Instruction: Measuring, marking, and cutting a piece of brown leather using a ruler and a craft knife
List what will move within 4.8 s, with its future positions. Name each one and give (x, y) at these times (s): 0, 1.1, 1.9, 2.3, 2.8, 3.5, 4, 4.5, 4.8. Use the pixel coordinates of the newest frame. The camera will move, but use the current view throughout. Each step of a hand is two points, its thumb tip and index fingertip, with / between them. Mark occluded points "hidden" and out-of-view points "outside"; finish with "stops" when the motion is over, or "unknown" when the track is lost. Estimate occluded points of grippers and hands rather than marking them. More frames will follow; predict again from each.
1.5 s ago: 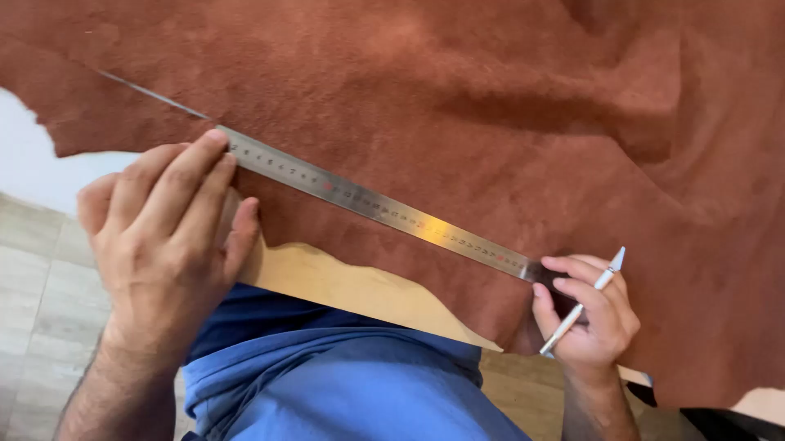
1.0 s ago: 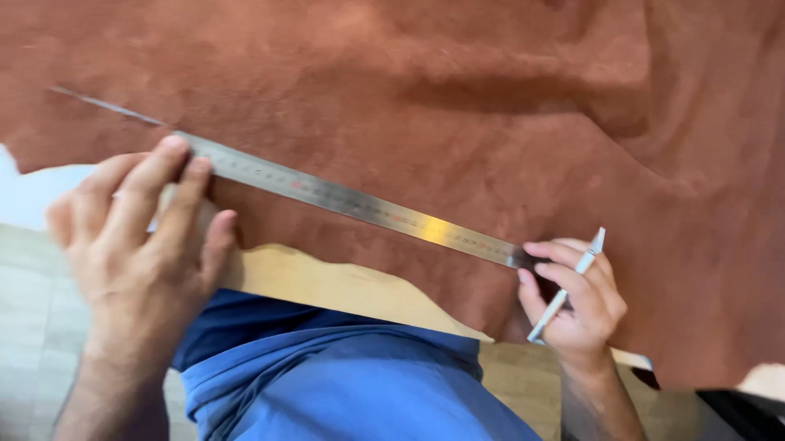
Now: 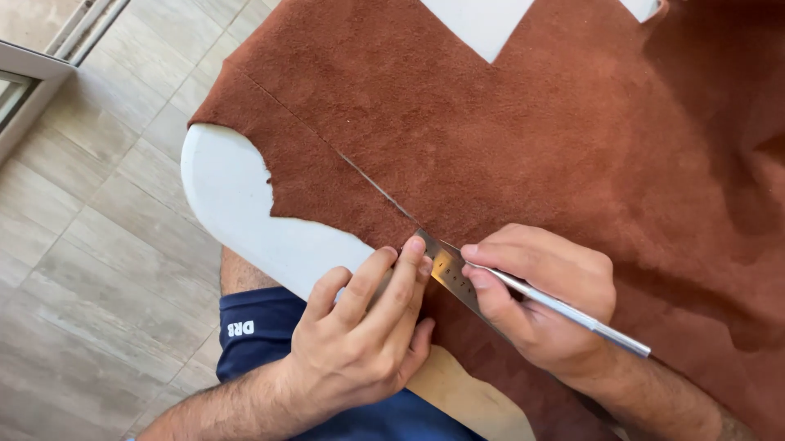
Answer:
steel ruler: (491, 316) (443, 263) (452, 270) (468, 283) (488, 301) (514, 320) (530, 336) (543, 351) (550, 354)
silver craft knife: (558, 306) (523, 293) (535, 311) (553, 331) (571, 352) (601, 382) (619, 398) (628, 405) (645, 417)
left hand: (431, 318)/(427, 259) (429, 311)/(431, 253) (444, 311)/(434, 255) (447, 317)/(437, 253) (468, 343)/(443, 267) (497, 378)/(482, 288) (525, 392)/(489, 294) (534, 417)/(527, 326) (537, 414)/(516, 321)
right hand: (476, 266)/(467, 255) (451, 241)/(449, 248) (462, 254)/(461, 262) (481, 273)/(481, 281) (499, 294)/(499, 298) (533, 319)/(533, 325) (552, 339)/(553, 345) (563, 351)/(564, 355) (575, 362)/(579, 367)

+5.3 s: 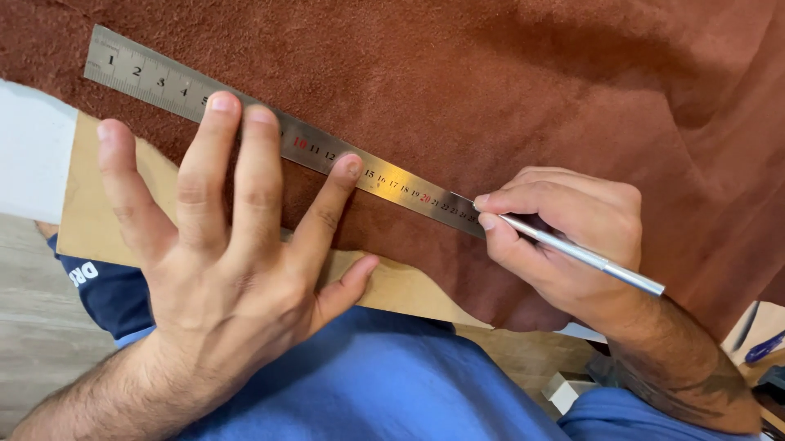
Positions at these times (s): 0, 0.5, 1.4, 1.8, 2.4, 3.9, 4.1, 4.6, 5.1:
steel ruler: (411, 191) (437, 198) (448, 203) (441, 203) (440, 203) (356, 195) (360, 193) (358, 196) (355, 190)
silver craft knife: (570, 249) (573, 250) (626, 278) (640, 287) (644, 290) (246, 49) (214, 60) (217, 75) (281, 98)
left hand: (379, 269)/(348, 153) (440, 298)/(426, 182) (451, 287)/(424, 180) (439, 285)/(419, 180) (435, 279)/(421, 181) (368, 280)/(322, 174) (368, 272)/(327, 175) (366, 266)/(332, 180) (367, 260)/(332, 178)
right hand: (482, 207)/(488, 211) (494, 206)/(495, 210) (555, 236)/(558, 241) (568, 245)/(572, 250) (580, 251)/(577, 254) (125, 24)/(134, 26) (89, 33)/(124, 35) (92, 38)/(117, 42) (183, 63)/(178, 77)

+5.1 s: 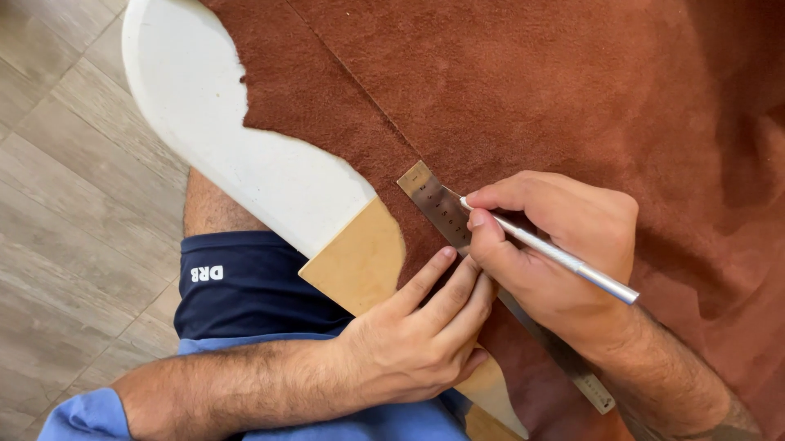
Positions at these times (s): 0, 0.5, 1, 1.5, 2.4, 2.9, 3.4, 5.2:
steel ruler: (505, 296) (505, 288) (509, 281) (522, 295) (548, 321) (544, 322) (547, 324) (767, 268)
silver craft knife: (545, 247) (577, 291) (597, 317) (622, 360) (661, 418) (676, 437) outside (691, 433)
brown leather hide: (564, 129) (564, 129) (564, 129) (564, 129) (564, 129) (564, 129) (564, 129) (610, 258)
left hand: (493, 350)/(497, 284) (497, 343)/(500, 274) (494, 338)/(500, 275) (505, 352)/(502, 274) (514, 369)/(497, 280) (511, 369)/(497, 284) (518, 374)/(503, 289) outside/(526, 374)
right hand: (480, 204)/(471, 209) (511, 244)/(505, 247) (534, 270)/(528, 272) (564, 311)/(560, 315) (614, 370)/(613, 372) (626, 387)/(627, 390) (637, 396)/(637, 400) (685, 402)/(701, 379)

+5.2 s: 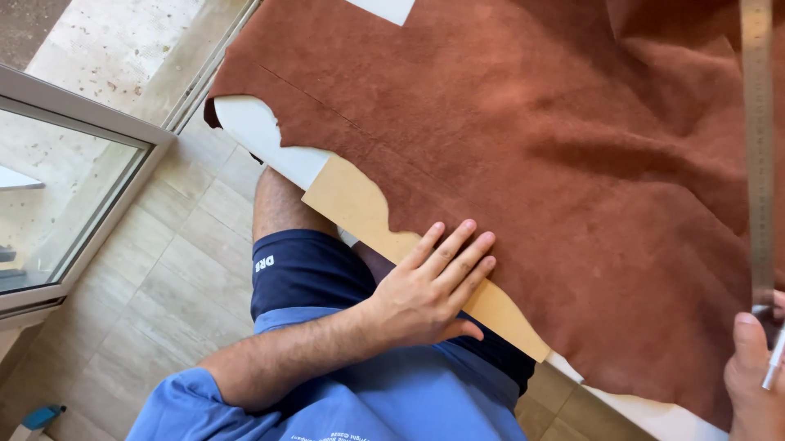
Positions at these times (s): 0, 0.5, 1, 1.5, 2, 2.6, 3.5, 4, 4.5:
steel ruler: (759, 153) (702, 127) (644, 99) (378, 160) (360, 164) (326, 165) (323, 171) (324, 171) (315, 176)
silver craft knife: (775, 358) (759, 351) (742, 344) (530, 230) (498, 218) (482, 223) (482, 242) (501, 249) (500, 257)
brown leather hide: (564, 172) (565, 181) (549, 166) (518, 130) (487, 130) (471, 140) (469, 165) (459, 167) (449, 170)
left hand: (491, 341)/(491, 258) (515, 398)/(541, 314) (200, 136)/(209, 129) (191, 106)/(216, 113) (168, 119)/(179, 114) (182, 123)/(199, 110) (186, 126)/(192, 108) unknown

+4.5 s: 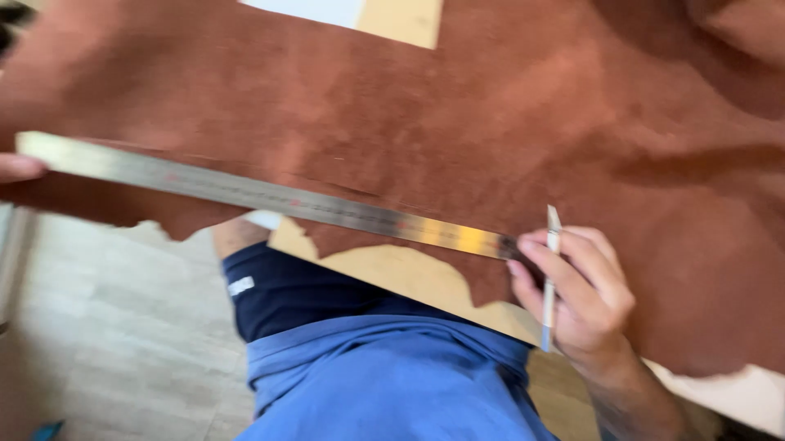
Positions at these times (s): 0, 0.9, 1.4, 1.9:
steel ruler: (288, 202) (310, 201) stops
silver craft knife: (549, 279) (554, 260) stops
brown leather hide: (448, 141) (437, 124) stops
left hand: (71, 143)/(69, 111) (45, 157)/(42, 122) (42, 153)/(38, 110) (43, 157)/(51, 109)
right hand: (515, 256)/(524, 245) (524, 244)/(526, 237) stops

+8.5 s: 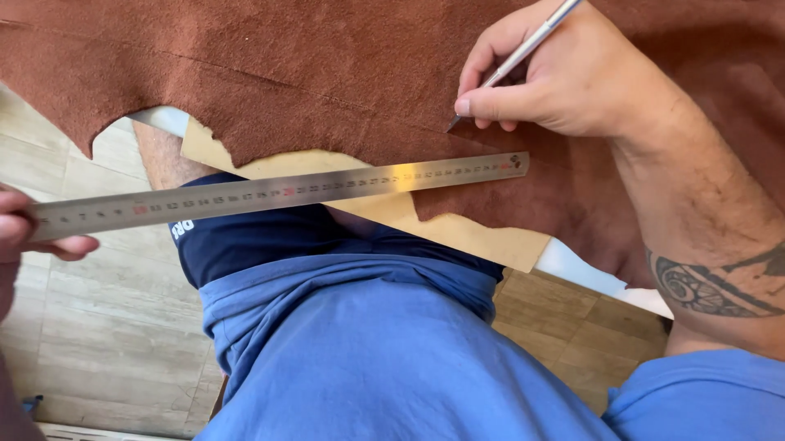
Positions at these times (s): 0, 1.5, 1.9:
steel ruler: (288, 191) (594, 175) (565, 165)
silver craft knife: (521, 53) (488, 48) (488, 43)
left hand: (13, 223)/(25, 197) (486, 187)/(484, 171) (526, 247)/(542, 195)
right hand: (456, 109)/(463, 108) (435, 107)/(452, 107) (436, 104)/(451, 107)

